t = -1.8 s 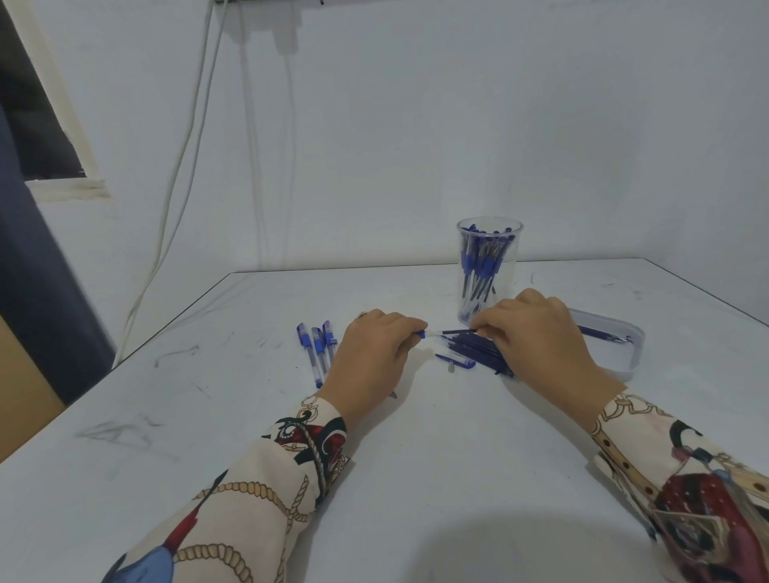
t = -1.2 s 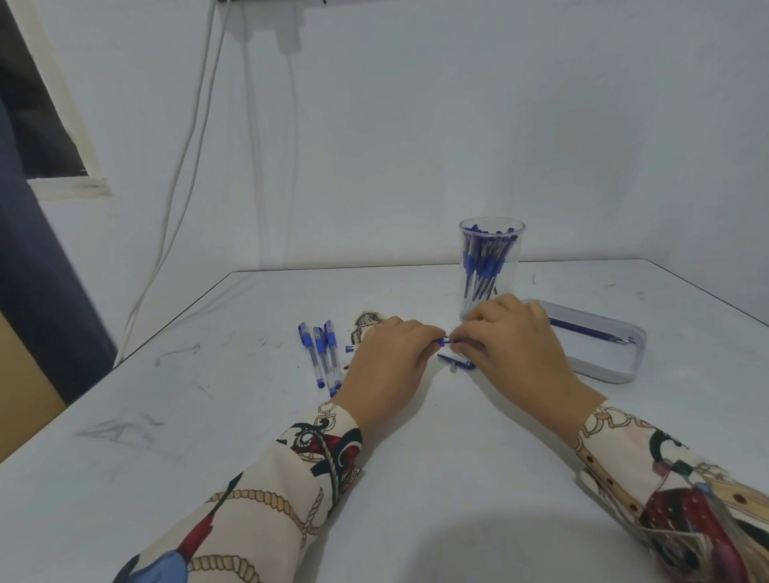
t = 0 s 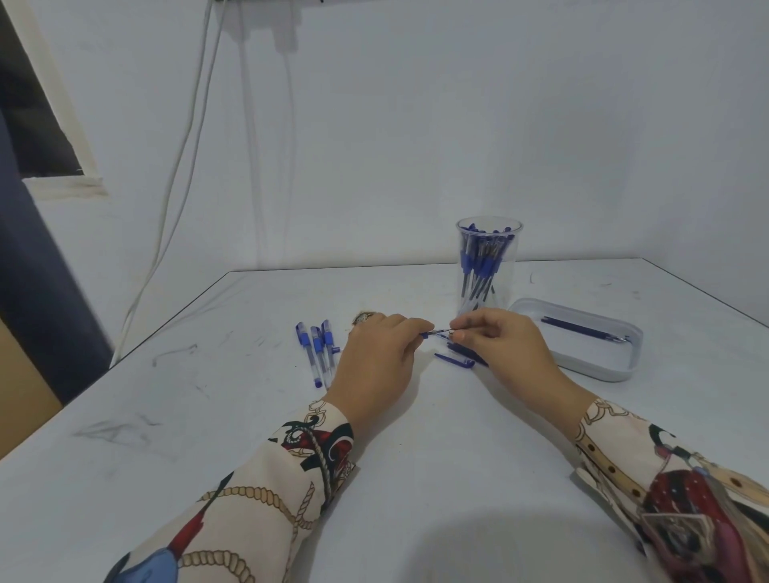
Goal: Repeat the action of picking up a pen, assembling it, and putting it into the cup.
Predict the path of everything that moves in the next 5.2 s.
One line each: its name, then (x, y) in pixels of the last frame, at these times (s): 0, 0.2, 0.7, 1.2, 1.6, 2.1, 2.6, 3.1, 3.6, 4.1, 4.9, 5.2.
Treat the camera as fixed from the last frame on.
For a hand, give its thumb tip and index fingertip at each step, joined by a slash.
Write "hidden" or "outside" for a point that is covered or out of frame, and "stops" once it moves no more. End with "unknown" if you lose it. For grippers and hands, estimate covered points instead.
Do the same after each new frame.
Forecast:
blue pen with clear barrel: (387, 341) (386, 340) (393, 343) (395, 342) (396, 341) (395, 341) (383, 341) (384, 343) (395, 344) (397, 344) (404, 331) (470, 241)
blue pen cap: (454, 359) (454, 359) (454, 359) (454, 359) (454, 359) (454, 359) (448, 359) (455, 332) (446, 339) (445, 339) (450, 320) (514, 237)
small metal pen tip: (453, 331) (458, 325) (446, 333) (449, 334) (450, 335) (448, 335) (433, 332) (429, 336) hidden hidden hidden hidden
left hand: (415, 332)/(428, 323) (414, 329)/(427, 318) (428, 336)/(430, 327) (432, 334)/(435, 328) (434, 333)/(436, 330) (434, 334)/(436, 331) (409, 333)/(413, 328) (408, 332)/(414, 327) (423, 338)/(430, 329) (422, 333)/(426, 316) (431, 329)/(432, 314) (395, 276)/(386, 258)
right hand: (453, 333)/(449, 326) (460, 323)/(456, 318) (450, 327)/(445, 329) (456, 317)/(454, 343) (456, 316)/(451, 345) (451, 322)/(448, 337) (449, 352)/(446, 347) (469, 326)/(458, 333) (451, 333)/(444, 333) (452, 342)/(441, 337) (462, 320)/(454, 311) (534, 239)/(529, 228)

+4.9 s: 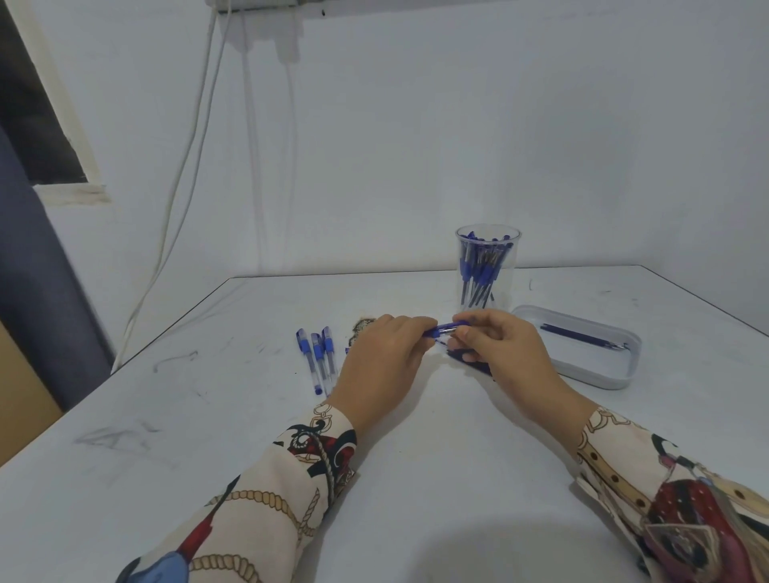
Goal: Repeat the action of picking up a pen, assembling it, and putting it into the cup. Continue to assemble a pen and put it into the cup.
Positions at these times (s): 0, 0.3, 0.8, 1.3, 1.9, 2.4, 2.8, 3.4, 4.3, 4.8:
blue pen with clear barrel: (404, 338) (469, 249) (508, 225) hidden hidden hidden hidden hidden hidden hidden
blue pen with clear barrel: (332, 355) (332, 355) (332, 355) (332, 355) hidden hidden hidden (397, 368) (381, 369) (372, 360)
blue pen cap: (449, 327) (512, 246) (523, 197) hidden hidden hidden hidden hidden hidden hidden
blue pen cap: (327, 335) (327, 335) (327, 335) (327, 335) hidden hidden hidden (444, 360) stops
left hand: (430, 336)/(431, 321) (395, 284)/(386, 265) (493, 284)/(464, 251) (492, 282)/(465, 251) (357, 317)/(357, 314) (344, 333)/(330, 343) (328, 332)/(324, 350) (425, 355)/(437, 343) (436, 358)/(432, 357) (414, 344)/(415, 341)
right hand: (461, 328)/(454, 318) (532, 248)/(527, 237) (539, 186)/(533, 163) (486, 220)/(489, 218) (453, 343)/(444, 348) (458, 352)/(449, 354) (456, 355)/(447, 358) (450, 359)/(442, 352) (448, 362)/(440, 358) (453, 346)/(450, 345)

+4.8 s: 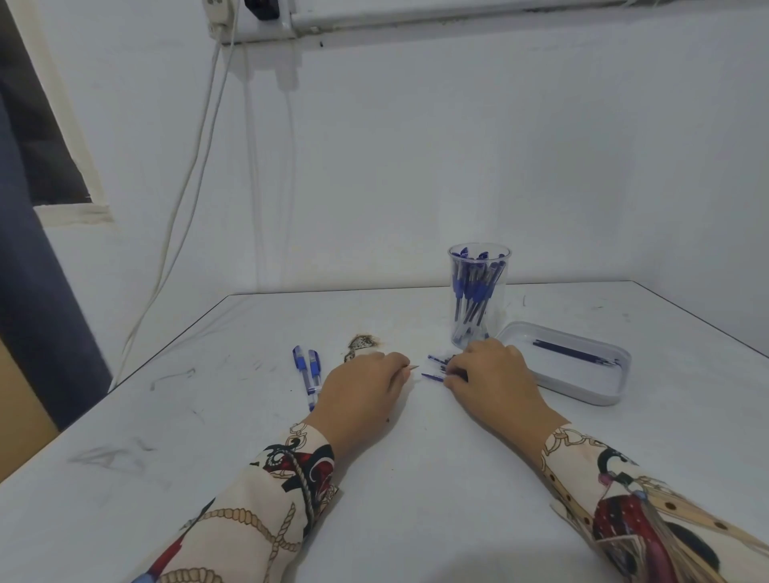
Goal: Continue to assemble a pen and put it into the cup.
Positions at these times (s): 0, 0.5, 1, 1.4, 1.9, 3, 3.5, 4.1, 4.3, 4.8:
blue pen with clear barrel: (367, 377) (379, 381) (381, 380) (380, 381) (380, 380) (372, 378) (372, 379) (353, 373) (340, 368) (360, 374)
blue ink refill: hidden hidden hidden hidden hidden (421, 368) (421, 370) (451, 359) (480, 350) (479, 372)
small metal pen tip: (413, 368) (429, 376) (430, 375) (431, 375) (432, 372) (455, 386) stops
left hand: (407, 361)/(409, 358) (414, 368)/(418, 365) (418, 364)/(423, 362) (417, 364)/(424, 362) (417, 367)/(424, 364) (406, 364)/(418, 357) (408, 365)/(414, 356) (391, 358)/(397, 357) (372, 350)/(382, 351) (395, 354)/(403, 353)
right hand: (446, 363)/(443, 362) (427, 383)/(428, 381) (425, 369)/(423, 370) (425, 369)/(423, 360) (433, 358)/(421, 360) (453, 374)/(443, 379) (445, 369)/(439, 362) (481, 359)/(476, 354) (504, 338)/(494, 340) (498, 361)/(494, 372)

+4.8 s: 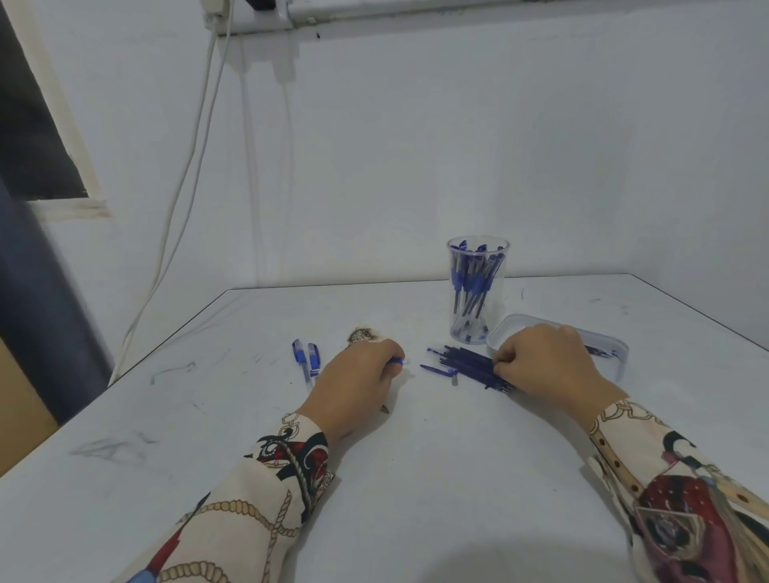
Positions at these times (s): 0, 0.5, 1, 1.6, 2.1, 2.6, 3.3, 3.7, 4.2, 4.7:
blue pen with clear barrel: (359, 367) (373, 368) (386, 372) (386, 373) (375, 365) (374, 365) (375, 365) (384, 369) (382, 365) (376, 364)
blue ink refill: hidden hidden (567, 344) (559, 352) (486, 334) (481, 341) (477, 343) (434, 359) hidden hidden
left hand: (394, 346)/(402, 345) (411, 358)/(416, 356) (423, 363)/(431, 364) (422, 363)/(431, 363) (408, 351)/(420, 335) (405, 348)/(420, 334) (409, 352)/(421, 339) (423, 357)/(425, 354) (420, 351)/(422, 346) (411, 348)/(415, 342)
right hand: (496, 353)/(492, 364) (556, 328)/(540, 331) (576, 348)/(569, 355) (585, 349)/(575, 354) (493, 332)/(475, 330) (489, 337)/(469, 336) (487, 338)/(465, 340) (431, 361)/(418, 326) (455, 341)/(439, 318) (452, 361)/(442, 365)

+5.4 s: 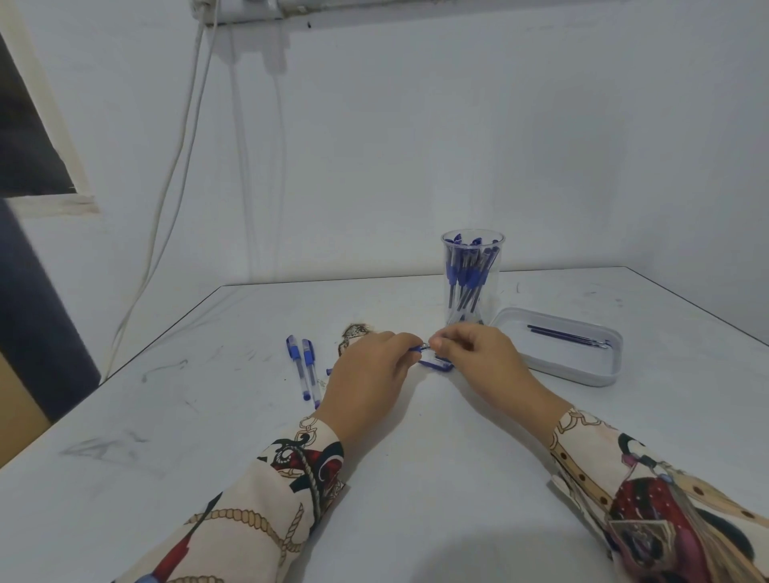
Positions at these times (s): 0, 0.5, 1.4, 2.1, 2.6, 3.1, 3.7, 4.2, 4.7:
blue pen with clear barrel: (379, 359) (382, 359) (380, 353) (366, 355) (366, 357) (375, 358) (381, 358) (380, 346) (401, 205)
blue pen cap: (435, 365) (435, 365) (435, 365) (429, 366) (432, 350) (424, 346) (431, 348) (429, 338) (385, 177)
small metal pen tip: (433, 345) (435, 345) (432, 341) (415, 340) (413, 344) hidden hidden hidden hidden
left hand: (415, 346)/(420, 338) (421, 348)/(423, 341) (417, 341)/(420, 333) (395, 338)/(400, 327) (395, 340)/(401, 333) (407, 344)/(409, 325) (415, 347)/(418, 337) (411, 336)/(415, 329) (390, 195)/(391, 148)
right hand: (433, 337)/(429, 344) (438, 328)/(437, 356) (433, 333)/(433, 343) (432, 354)/(429, 350) (445, 340)/(446, 349) (441, 336)/(426, 345) (435, 345)/(427, 342) (438, 335)/(430, 325) (454, 290)/(510, 253)

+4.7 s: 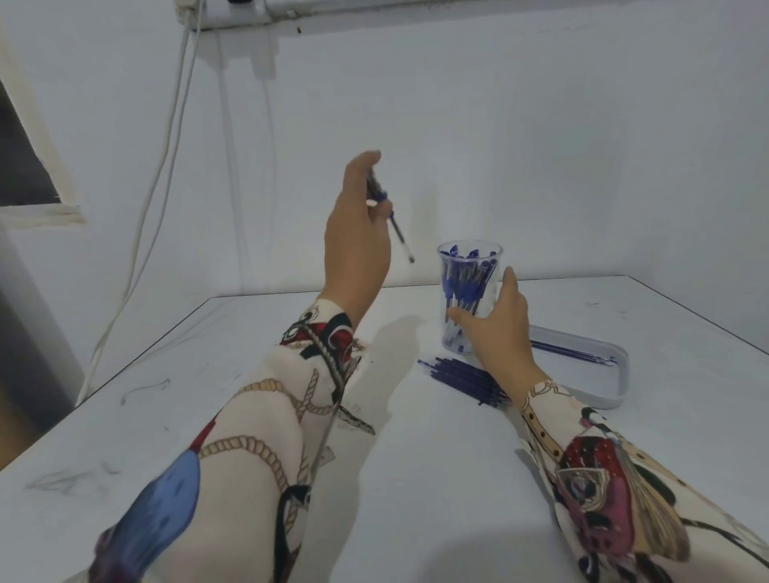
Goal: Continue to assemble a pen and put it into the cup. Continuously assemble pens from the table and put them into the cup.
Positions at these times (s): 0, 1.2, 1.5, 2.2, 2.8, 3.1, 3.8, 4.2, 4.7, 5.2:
blue pen with clear barrel: (298, 393) (298, 393) hidden hidden (371, 392) (365, 383) (344, 384) (361, 385) (368, 382) (365, 380)
blue pen cap: (296, 367) (296, 367) hidden hidden (419, 377) (428, 371) (433, 374) hidden hidden hidden
left hand: (380, 207)/(380, 157) (397, 280)/(396, 273) (323, 351)/(316, 355) (290, 375)/(305, 380) (403, 377)/(409, 373) (412, 369)/(413, 370) (391, 368)/(393, 363) (391, 377)/(401, 373) (405, 373)/(412, 368) (402, 369)/(411, 362)
right hand: (450, 305)/(508, 265) (458, 309)/(504, 270) (439, 352)/(438, 317) (436, 363)/(423, 347) (425, 371)/(414, 360) (427, 373)/(415, 366) (441, 373)/(438, 368) (427, 363)/(424, 359) (413, 375)/(413, 360) (418, 367)/(412, 371)

